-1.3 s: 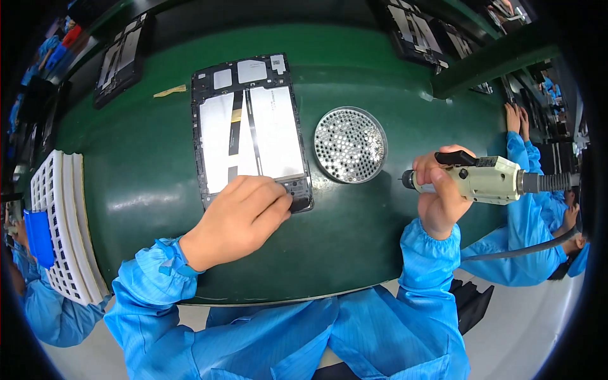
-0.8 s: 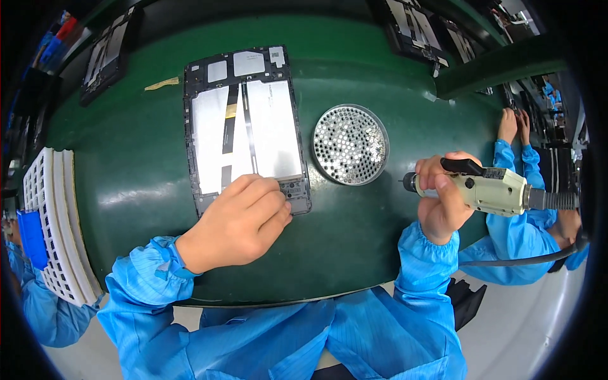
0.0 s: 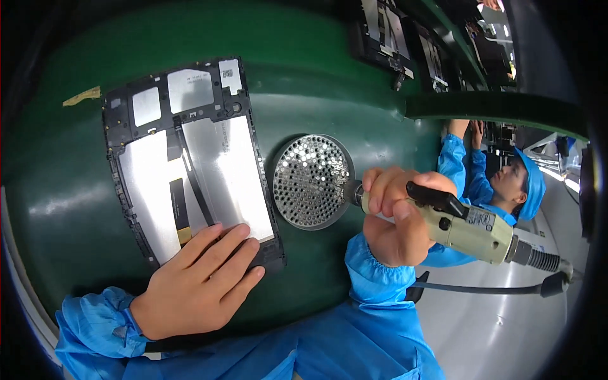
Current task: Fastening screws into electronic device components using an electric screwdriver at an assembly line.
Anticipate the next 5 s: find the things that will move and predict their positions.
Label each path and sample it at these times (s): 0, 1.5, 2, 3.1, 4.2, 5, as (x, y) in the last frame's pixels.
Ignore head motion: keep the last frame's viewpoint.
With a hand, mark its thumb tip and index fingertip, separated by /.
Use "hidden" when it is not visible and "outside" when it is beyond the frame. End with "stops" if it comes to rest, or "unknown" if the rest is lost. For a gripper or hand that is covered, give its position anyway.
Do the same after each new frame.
cream electric screwdriver: (456, 226) (411, 288) (453, 262) (459, 163) (462, 166) (378, 355)
open tablet assembly: (190, 169) (206, 160) stops
left hand: (239, 288)/(252, 268) (275, 261)/(287, 247) (253, 280)/(271, 263) (251, 282)/(271, 265) (258, 280)/(275, 266) (251, 276)/(255, 264)
right hand: (401, 210)/(429, 177) (356, 284)/(383, 259) (413, 267)/(441, 221) (404, 138)/(416, 111) (411, 144)/(423, 115) (317, 338)/(353, 323)

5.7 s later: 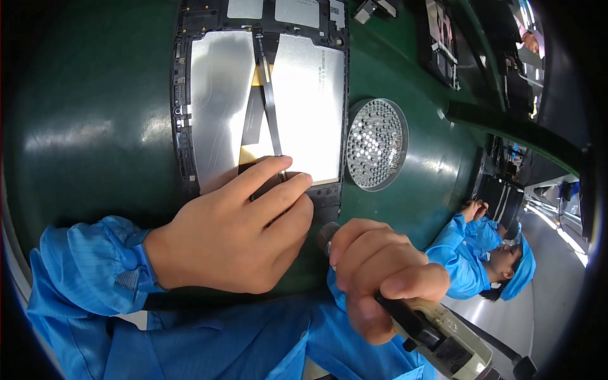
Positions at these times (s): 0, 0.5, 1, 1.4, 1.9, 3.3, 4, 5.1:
cream electric screwdriver: (424, 329) (444, 320) (486, 270) (479, 246) (474, 233) (480, 167) (480, 174) (473, 264)
open tablet assembly: (263, 103) (256, 110) (252, 111) (247, 113) (118, 73) hidden hidden hidden
open tablet assembly: (375, 6) (375, 6) (375, 6) (375, 6) (375, 6) (281, 96) (294, 115) (297, 117)
left hand: (284, 234)/(289, 223) (276, 239)/(282, 226) (249, 238)/(264, 227) (237, 232)/(251, 183) (142, 191)/(129, 134) (198, 195)/(212, 174) (275, 242)/(296, 223) (309, 235)/(323, 227)
right hand: (352, 300)/(398, 282) (389, 304)/(433, 282) (465, 256)/(496, 227) (455, 226)/(480, 201) (454, 213)/(473, 196) (446, 144)/(465, 130) (455, 152)/(467, 136) (452, 259)/(477, 236)

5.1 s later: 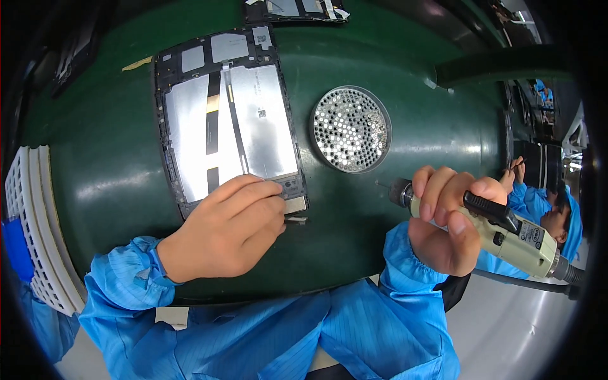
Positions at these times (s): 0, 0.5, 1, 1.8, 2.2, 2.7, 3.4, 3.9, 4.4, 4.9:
cream electric screwdriver: (494, 231) (500, 226) (483, 260) (401, 266) (394, 268) (491, 190) (476, 141) (483, 241) (463, 247) (483, 229)
open tablet assembly: (228, 123) (232, 121) (238, 122) (238, 127) (239, 126) (242, 128) (244, 124) (246, 127) stops
left hand: (272, 228)/(278, 217) (277, 217)/(290, 195) (286, 230)/(292, 218) (289, 236)/(300, 213) (289, 219)/(290, 199) (282, 240)/(306, 223) (290, 236)/(307, 222) (280, 244)/(278, 235) (284, 243)/(283, 231) (282, 237)/(291, 225)
right hand: (457, 229)/(487, 182) (462, 222)/(490, 173) (436, 259)/(481, 213) (352, 262)/(389, 220) (341, 260)/(370, 220) (453, 183)/(478, 139) (424, 134)/(445, 103) (430, 243)/(482, 187) (415, 244)/(462, 199) (513, 282)/(484, 141)

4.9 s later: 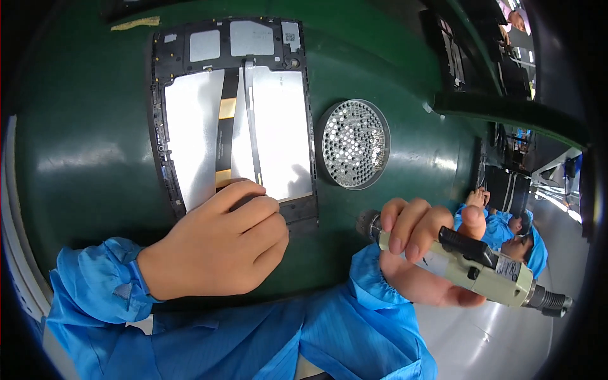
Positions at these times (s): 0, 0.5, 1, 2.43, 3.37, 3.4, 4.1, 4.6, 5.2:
cream electric screwdriver: (465, 263) (444, 288) (430, 291) (442, 298) (469, 259) (469, 257) (459, 257) (463, 254) (458, 251)
left hand: (265, 245)/(277, 235) (284, 242)/(291, 225) (282, 245)/(288, 227) (284, 248)/(287, 234) (266, 243)/(292, 224) (263, 244)/(291, 226) (276, 238)/(296, 222) (278, 235)/(295, 220) (296, 245)/(305, 224)
right hand: (482, 302)/(484, 201) (448, 289)/(432, 250) (442, 295)/(404, 251) (471, 329)/(446, 262) (493, 290)/(479, 215) (492, 289)/(477, 216) (487, 290)/(462, 214) (488, 287)/(464, 211) (487, 281)/(457, 212)

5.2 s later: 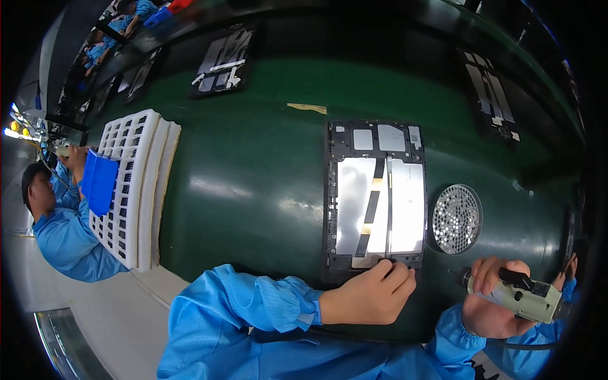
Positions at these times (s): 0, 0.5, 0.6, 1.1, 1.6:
cream electric screwdriver: (513, 293) (519, 304) (514, 300) (484, 310) (476, 310)
left hand: (397, 289)/(408, 272) (387, 295)/(404, 277) (385, 290)/(402, 274) (390, 283)/(403, 270) (396, 283)/(402, 272)
right hand: (537, 323)/(513, 258) (537, 328)/(516, 264) (535, 330)/(511, 266) (462, 324)/(480, 284) (449, 319)/(472, 288)

